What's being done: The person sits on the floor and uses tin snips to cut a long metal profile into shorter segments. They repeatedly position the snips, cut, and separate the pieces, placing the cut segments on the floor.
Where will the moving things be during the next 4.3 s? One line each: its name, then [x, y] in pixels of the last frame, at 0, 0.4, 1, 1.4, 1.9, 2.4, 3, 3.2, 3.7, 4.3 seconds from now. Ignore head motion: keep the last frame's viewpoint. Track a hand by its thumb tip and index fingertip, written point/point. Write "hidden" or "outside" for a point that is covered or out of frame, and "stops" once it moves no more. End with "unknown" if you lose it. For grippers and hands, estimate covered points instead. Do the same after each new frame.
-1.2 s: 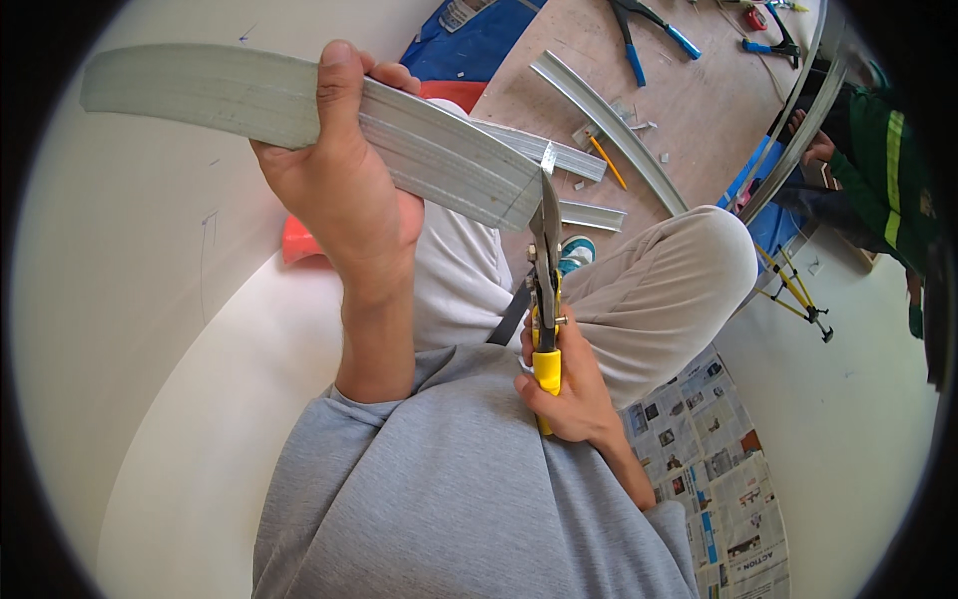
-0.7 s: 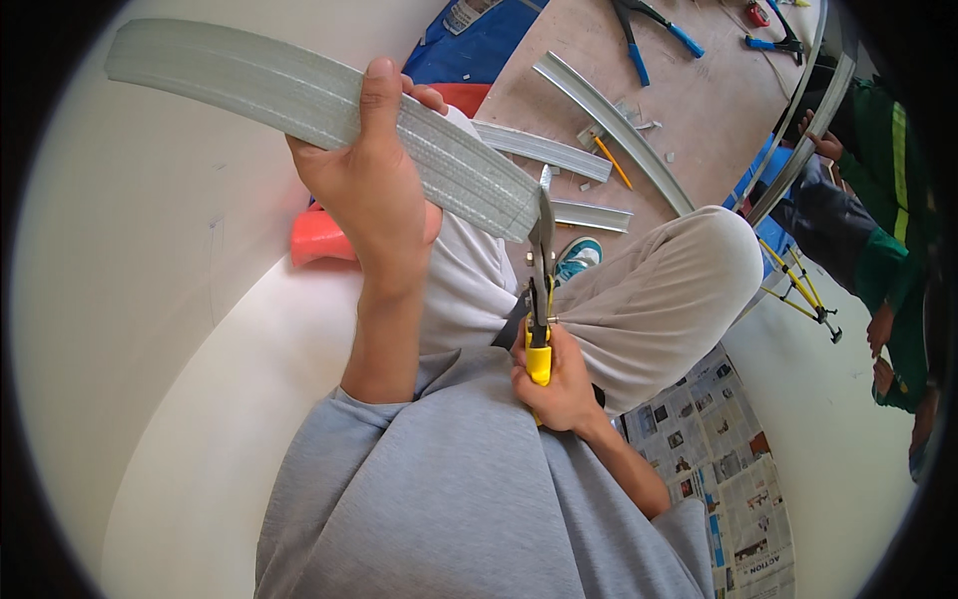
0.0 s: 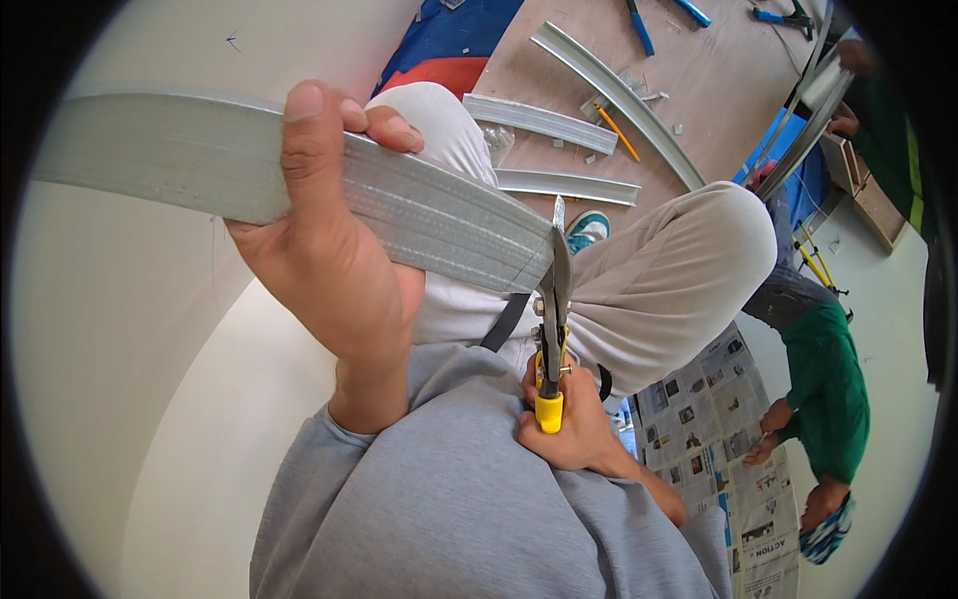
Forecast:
long silver metal profile: [307, 168] [375, 66] hidden hidden hidden hidden hidden hidden hidden hidden
yellow-handled tin snips: [552, 344] [545, 283] outside outside hidden hidden hidden hidden hidden hidden
left hand: [305, 94]/[316, 101] [406, 24]/[405, 32] unknown
right hand: [520, 414]/[523, 363] [514, 341]/[533, 304] outside unknown

